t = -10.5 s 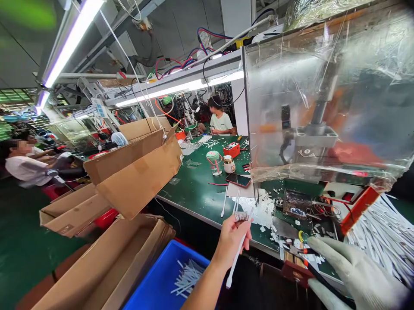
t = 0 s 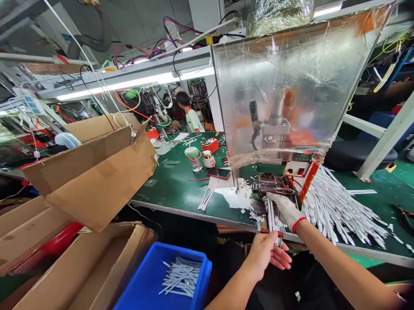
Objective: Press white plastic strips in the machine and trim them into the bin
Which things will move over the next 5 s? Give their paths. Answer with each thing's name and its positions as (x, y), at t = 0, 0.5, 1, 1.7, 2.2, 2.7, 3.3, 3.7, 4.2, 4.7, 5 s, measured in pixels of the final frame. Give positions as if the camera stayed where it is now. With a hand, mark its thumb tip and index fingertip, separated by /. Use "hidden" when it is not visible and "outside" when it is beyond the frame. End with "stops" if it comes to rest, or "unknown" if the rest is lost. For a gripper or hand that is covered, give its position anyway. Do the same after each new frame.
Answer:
pair of white plastic strips: (272, 218) (272, 217) (272, 217) (259, 270) (215, 198) (221, 200) stops
pair of white plastic strips: hidden hidden hidden hidden hidden hidden (297, 216) (286, 216) (271, 215) stops
left hand: (277, 229)/(288, 250) (276, 229)/(288, 251) (277, 238)/(287, 254) (249, 292)/(242, 309) (219, 206)/(215, 210) (234, 246)/(232, 247) (293, 245)/(298, 256) (290, 249)/(291, 255) (280, 236)/(282, 245) (280, 234)/(283, 251) (280, 234)/(283, 252)

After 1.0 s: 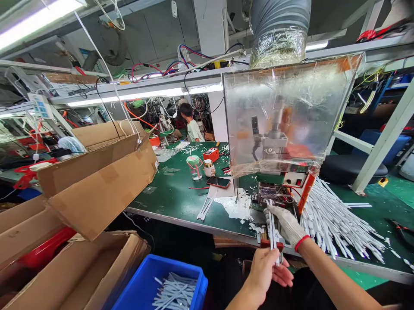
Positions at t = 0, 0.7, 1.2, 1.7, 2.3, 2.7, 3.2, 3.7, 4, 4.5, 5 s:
pair of white plastic strips: (272, 227) (260, 283) (214, 208) (220, 209) stops
pair of white plastic strips: hidden hidden hidden hidden (303, 222) (292, 223) (276, 221) (275, 220) (275, 221) (274, 222) (270, 227)
left hand: (277, 247)/(287, 265) (250, 303)/outside (219, 215)/(214, 220) (234, 257)/(231, 259) (293, 255)/(298, 267) (290, 258)/(291, 266) (280, 246)/(282, 256) (280, 243)/(283, 262) (280, 244)/(283, 263) (280, 243)/(286, 262) (276, 237)/(286, 261)
right hand: (268, 205)/(266, 209) (349, 192)/(349, 211) (326, 216)/(330, 217) (336, 209)/(344, 212) (290, 225)/(294, 234) (281, 227)/(286, 234) (266, 217)/(270, 224) (268, 215)/(269, 222) (268, 214)/(271, 222) (269, 211)/(267, 218) (266, 204)/(263, 211)

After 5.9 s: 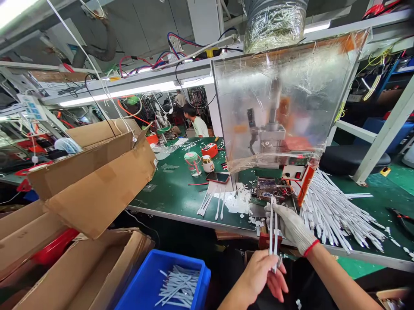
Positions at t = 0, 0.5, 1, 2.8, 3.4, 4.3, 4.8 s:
pair of white plastic strips: (274, 232) (248, 241) hidden (221, 203) stops
pair of white plastic strips: hidden hidden hidden hidden (298, 218) (290, 225) (290, 228)
left hand: (279, 253)/(284, 271) (238, 275)/(240, 290) unknown
right hand: (272, 205)/(268, 209) (317, 209)/(320, 221) (324, 192)/(324, 192) unknown

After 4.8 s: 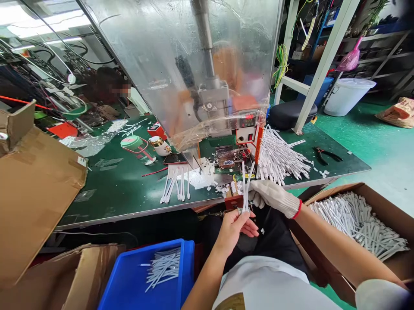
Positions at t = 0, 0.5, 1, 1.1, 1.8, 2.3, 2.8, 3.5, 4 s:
pair of white plastic strips: (246, 187) (234, 184) (234, 182) (234, 182) (235, 184) (235, 186) (234, 186) (244, 216) (167, 185)
left hand: (249, 210)/(254, 217) (243, 200)/(248, 206) (243, 197)/(252, 210) (242, 197)/(251, 209) (241, 194)/(252, 205) (237, 194)/(251, 209) (238, 194)/(251, 207) (234, 248)/(236, 268) (168, 196)/(169, 199)
right hand: (250, 183)/(247, 197) (231, 183)/(235, 187) (231, 181)/(237, 185) (231, 180)/(237, 184) (230, 174)/(232, 179) (228, 168)/(228, 170) (227, 168)/(227, 170) unknown

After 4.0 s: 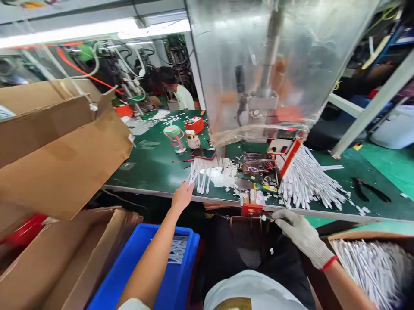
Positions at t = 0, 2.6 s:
left hand: (192, 186)/(191, 189) (226, 194)/(224, 193)
right hand: (279, 218)/(276, 218) (274, 203)/(276, 182)

